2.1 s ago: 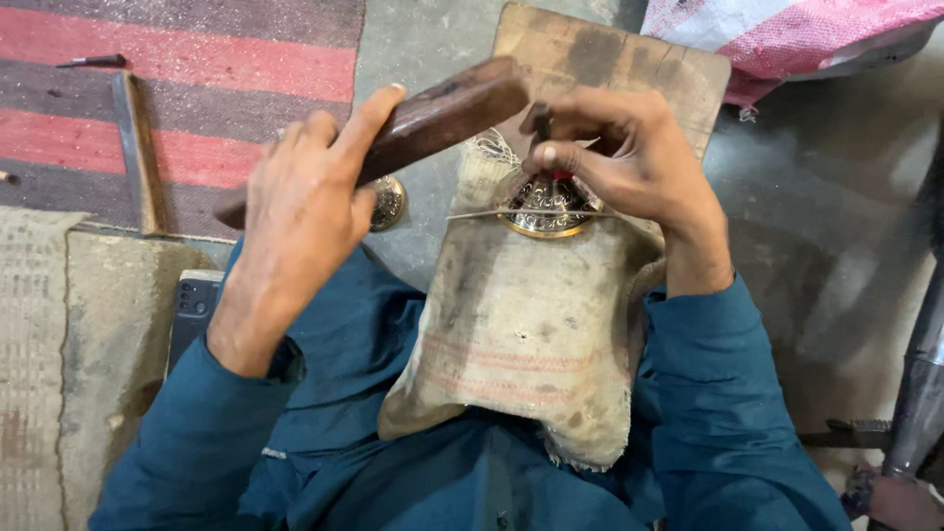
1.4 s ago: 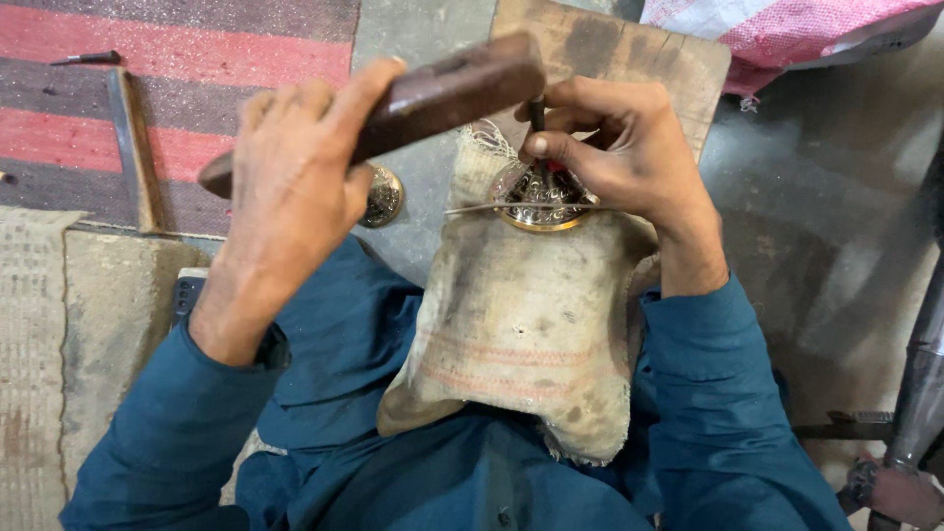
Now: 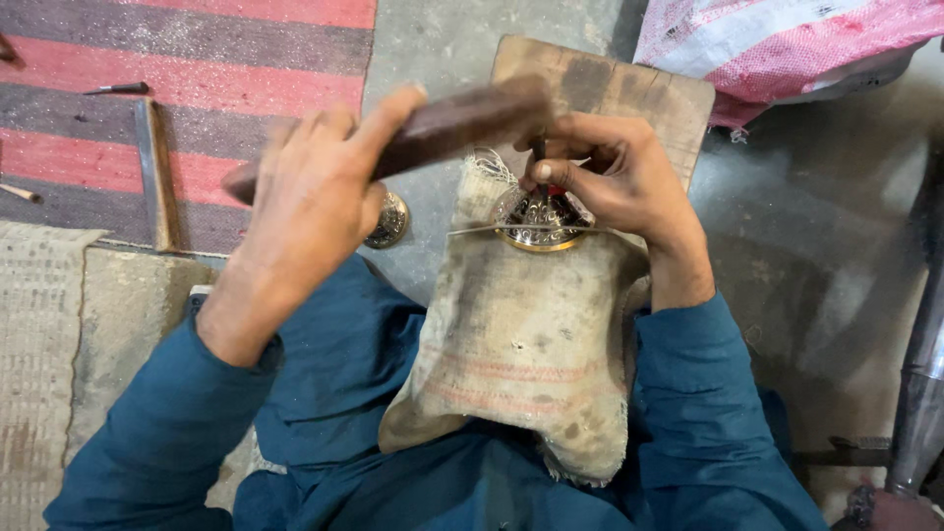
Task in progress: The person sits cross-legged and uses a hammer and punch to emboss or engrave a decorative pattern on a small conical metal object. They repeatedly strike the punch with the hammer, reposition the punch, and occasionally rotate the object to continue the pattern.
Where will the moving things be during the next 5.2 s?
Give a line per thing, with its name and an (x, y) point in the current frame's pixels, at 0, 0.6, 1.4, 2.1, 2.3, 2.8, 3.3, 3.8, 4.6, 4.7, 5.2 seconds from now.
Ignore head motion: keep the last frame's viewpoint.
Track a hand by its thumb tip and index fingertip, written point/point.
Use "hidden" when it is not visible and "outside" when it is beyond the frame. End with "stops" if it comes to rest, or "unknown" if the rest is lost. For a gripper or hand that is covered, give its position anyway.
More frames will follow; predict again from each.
dark wooden mallet stick: (398, 142) (375, 175) (372, 284) (372, 284) (393, 283) (377, 149) (348, 155) (352, 139) (353, 133) (360, 127) (352, 147)
dark metal punch: (540, 159) (573, 142) (694, 199) (575, 154) (574, 149) (579, 151) (595, 145) (594, 144) (595, 147) stops
engraved brass cone: (541, 218) (541, 218) (567, 198) (542, 216) stops
left hand: (387, 173)/(403, 68) (354, 221)/(375, 147) (604, 231)/(577, 139) (436, 278)/(426, 201) (412, 321)/(407, 268) (435, 212)/(428, 135) (419, 185)/(431, 107) (425, 161)/(444, 75) (426, 159)/(447, 71) (430, 162)/(447, 70) (424, 167)/(442, 76)
right hand: (539, 171)/(530, 143) (578, 149)/(572, 123) (686, 197)/(700, 162) (570, 166)/(568, 124) (574, 161)/(570, 127) (577, 161)/(572, 126) (593, 153)/(589, 123) stops

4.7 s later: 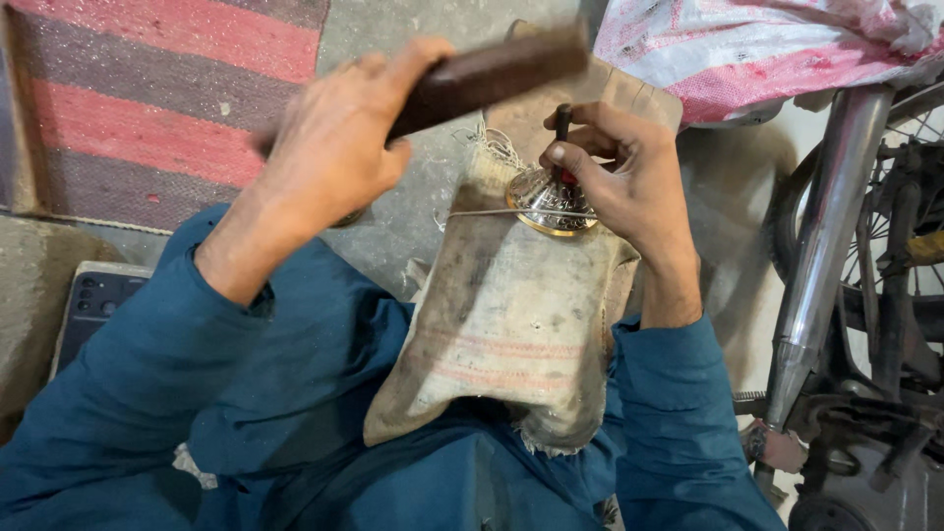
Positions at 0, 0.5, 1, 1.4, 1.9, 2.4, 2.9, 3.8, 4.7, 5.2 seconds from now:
dark wooden mallet stick: (431, 93) (438, 114) (463, 100) (443, 128) (476, 104) (469, 88) (465, 99) (458, 114) (440, 76) (470, 112)
dark metal punch: (561, 145) (554, 146) (548, 152) (528, 151) (531, 146) (530, 145) (526, 146) (525, 153) (510, 156) (516, 157)
left hand: (401, 139)/(435, 46) (396, 144)/(437, 51) (408, 187)/(404, 105) (355, 158)/(390, 65) (372, 147)/(410, 42) (367, 143)/(412, 53) (369, 141)/(412, 47) (398, 197)/(380, 109) (354, 153)/(342, 27) (339, 146)/(393, 46)
right hand: (558, 150)/(558, 123) (553, 152)/(555, 120) (545, 161)/(542, 130) (526, 158)/(528, 125) (525, 154)/(524, 119) (526, 156)/(524, 119) (524, 156)/(522, 123) (524, 164)/(516, 137) (505, 171)/(504, 137) (509, 170)/(507, 139)

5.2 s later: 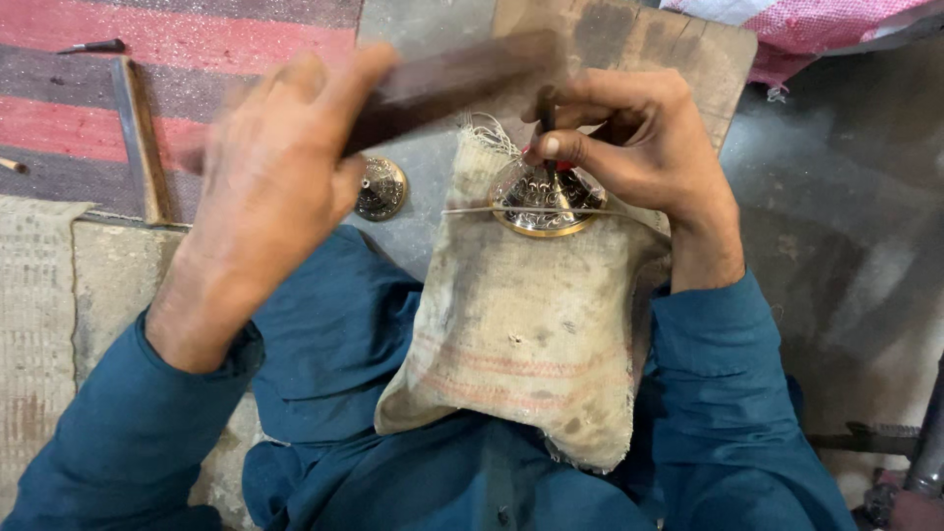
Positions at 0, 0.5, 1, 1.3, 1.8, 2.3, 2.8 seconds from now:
dark wooden mallet stick: (386, 108) (389, 73) (403, 75) (385, 79) (368, 217) (337, 273) (337, 273)
dark metal punch: (549, 133) (547, 133) (546, 134) (545, 135) (674, 92) (707, 156) (676, 132)
engraved brass cone: (546, 201) (546, 201) (546, 201) (546, 201) (546, 201) (584, 172) (579, 177)
left hand: (351, 145)/(371, 36) (354, 133)/(356, 16) (352, 136)/(389, 25) (343, 126)/(376, 20) (351, 261)/(377, 188) (618, 214)/(595, 108) (553, 237)/(609, 105)
right hand: (540, 150)/(537, 112) (540, 149)/(533, 115) (539, 151)/(531, 119) (541, 151)/(529, 116) (661, 97)/(658, 72) (697, 162)/(713, 118) (665, 145)/(671, 110)

